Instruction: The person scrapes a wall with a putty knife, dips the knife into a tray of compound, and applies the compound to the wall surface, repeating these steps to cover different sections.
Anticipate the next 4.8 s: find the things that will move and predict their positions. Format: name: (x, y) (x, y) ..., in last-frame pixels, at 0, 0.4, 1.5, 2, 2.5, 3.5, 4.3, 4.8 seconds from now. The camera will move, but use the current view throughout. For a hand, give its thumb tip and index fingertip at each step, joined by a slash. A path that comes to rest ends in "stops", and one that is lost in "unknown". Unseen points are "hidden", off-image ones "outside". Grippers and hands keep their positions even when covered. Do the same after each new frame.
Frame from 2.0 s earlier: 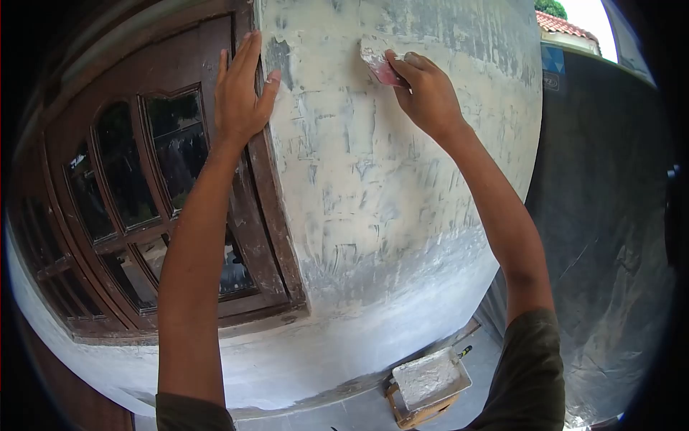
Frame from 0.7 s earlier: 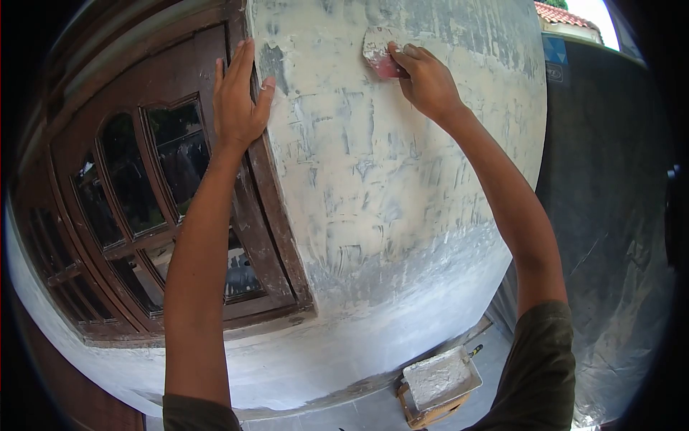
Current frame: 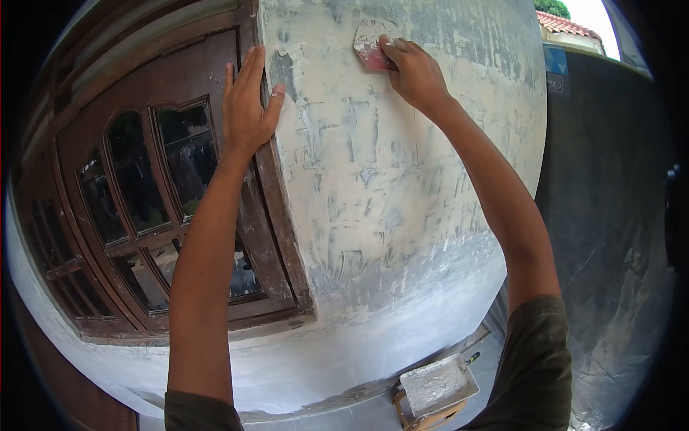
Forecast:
pink plastic putty scraper: (375, 47) (379, 80) (464, 129) (530, 224) (489, 337) (456, 403) (465, 398) (457, 377)
right hand: (397, 65)/(383, 44) (398, 90)/(384, 72) (464, 143)/(455, 150) (536, 228)/(524, 232) (491, 342)/(486, 343) (459, 408)/(457, 409) (468, 401)/(465, 399) (458, 378)/(457, 378)

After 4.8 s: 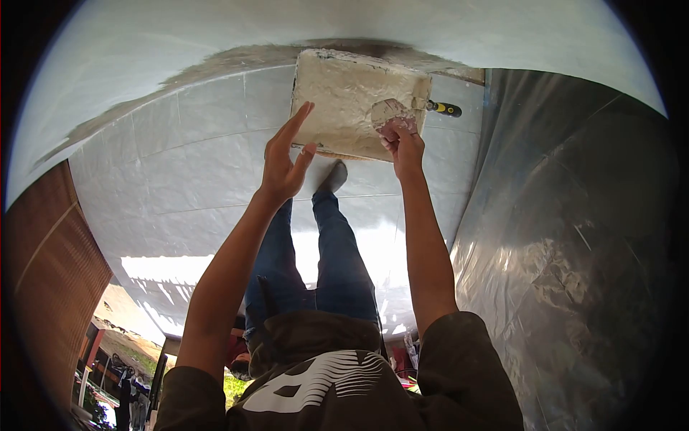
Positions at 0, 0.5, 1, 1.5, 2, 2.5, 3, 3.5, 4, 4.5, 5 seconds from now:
pink plastic putty scraper: (393, 120) (343, 113) (314, 133) (302, 134) (342, 121) (340, 132) (341, 140) (358, 134) (408, 146) (554, 204) hidden
left hand: (314, 143)/(308, 103) (281, 122)/(276, 90) (271, 142)/(265, 112) (269, 148)/(263, 119) (273, 152)/(267, 123) (279, 156)/(273, 126) (283, 161)/(276, 131) (281, 165)/(273, 132) (286, 185)/(265, 120) unknown
right hand: (394, 123)/(393, 122) (348, 114)/(349, 111) (324, 132)/(323, 129) (313, 131)/(307, 126) (347, 121)/(348, 115) (348, 130)/(348, 124) (350, 137)/(345, 131) (362, 133)/(363, 123) (418, 149)/(411, 127) (573, 224)/(569, 175) unknown

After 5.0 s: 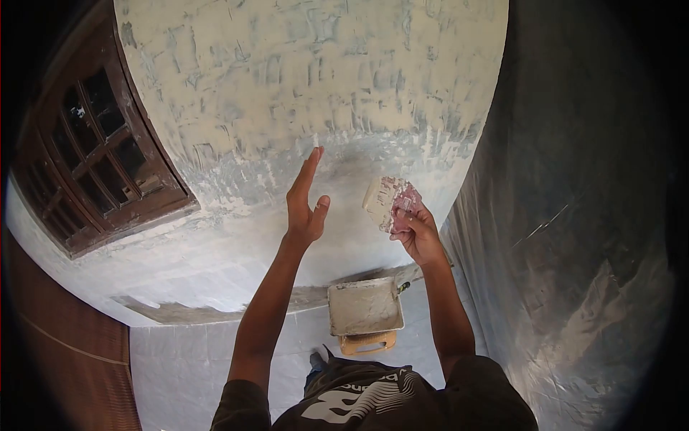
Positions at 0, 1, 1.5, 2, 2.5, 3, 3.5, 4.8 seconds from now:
pink plastic putty scraper: (392, 206) (251, 28) outside outside outside outside outside outside
left hand: (327, 191)/(314, 150) (138, 76)/(136, 38) (106, 27)/(100, 12) (119, 27)/(112, 14) (116, 33)/(113, 16) (121, 31)/(112, 18) stops
right hand: (401, 213)/(396, 195) (248, 36)/(255, 30) outside outside outside outside outside outside

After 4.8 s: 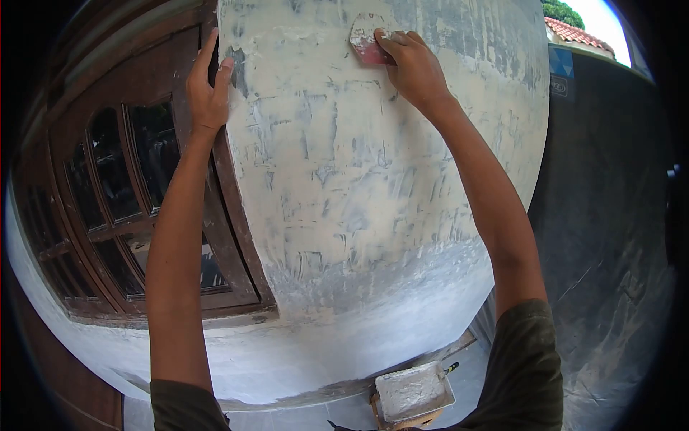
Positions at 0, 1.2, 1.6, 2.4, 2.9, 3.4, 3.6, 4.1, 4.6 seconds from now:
pink plastic putty scraper: (370, 41) (367, 53) (343, 50) (377, 88) (386, 44) (392, 32) (372, 39) (397, 41) (370, 81)
right hand: (394, 57)/(378, 32) (386, 73)/(372, 40) (369, 68)/(357, 40) (397, 102)/(385, 74) (409, 62)/(396, 37) (412, 54)/(399, 26) (396, 53)/(383, 28) (413, 65)/(403, 33) (396, 98)/(383, 69)

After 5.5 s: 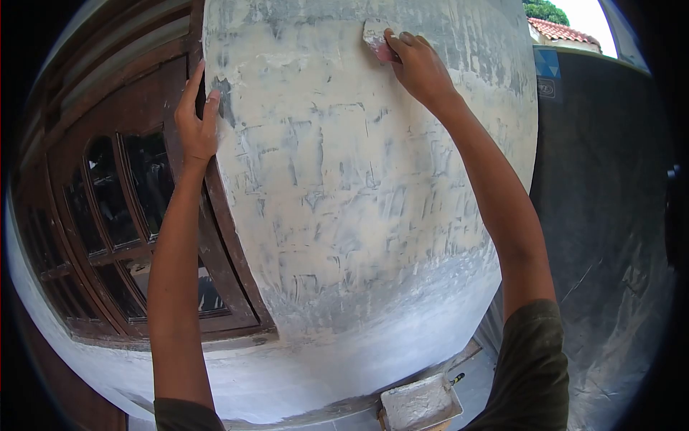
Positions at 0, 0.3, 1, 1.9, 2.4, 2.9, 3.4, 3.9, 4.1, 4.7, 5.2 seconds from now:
pink plastic putty scraper: (380, 41) (381, 61) (392, 55) (413, 64) (383, 63) (396, 82) (373, 81) (386, 49) (381, 87) (391, 63) (394, 47)
right hand: (397, 55)/(387, 32) (403, 78)/(390, 52) (406, 78)/(397, 51) (421, 82)/(407, 52) (407, 76)/(393, 51) (411, 102)/(397, 76) (398, 97)/(386, 70) (408, 68)/(396, 41) (404, 104)/(391, 76) (412, 80)/(400, 55) (412, 68)/(399, 41)

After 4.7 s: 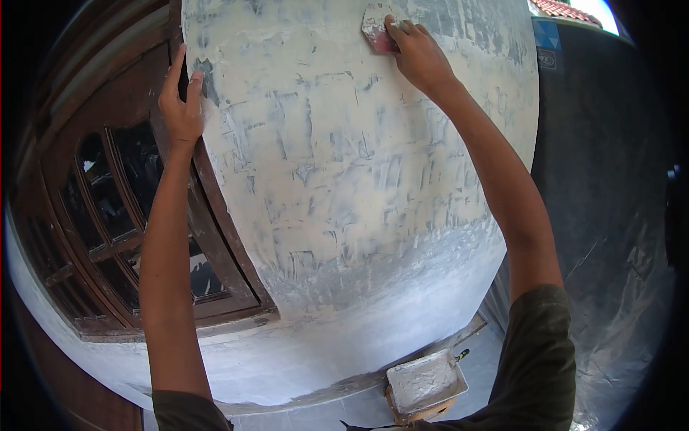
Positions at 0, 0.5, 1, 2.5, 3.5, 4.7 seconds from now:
pink plastic putty scraper: (380, 30) (381, 14) (369, 65) (439, 137) (469, 353) (443, 404)
left hand: (193, 73)/(186, 45) (198, 70)/(186, 44) (197, 71)/(186, 45) (196, 79)/(181, 55) (443, 370)/(420, 353) (422, 398)/(408, 389)
right hand: (403, 47)/(389, 22) (402, 34)/(386, 7) (391, 81)/(373, 50) (441, 158)/(432, 156) (473, 357)/(469, 358) (447, 408)/(444, 407)

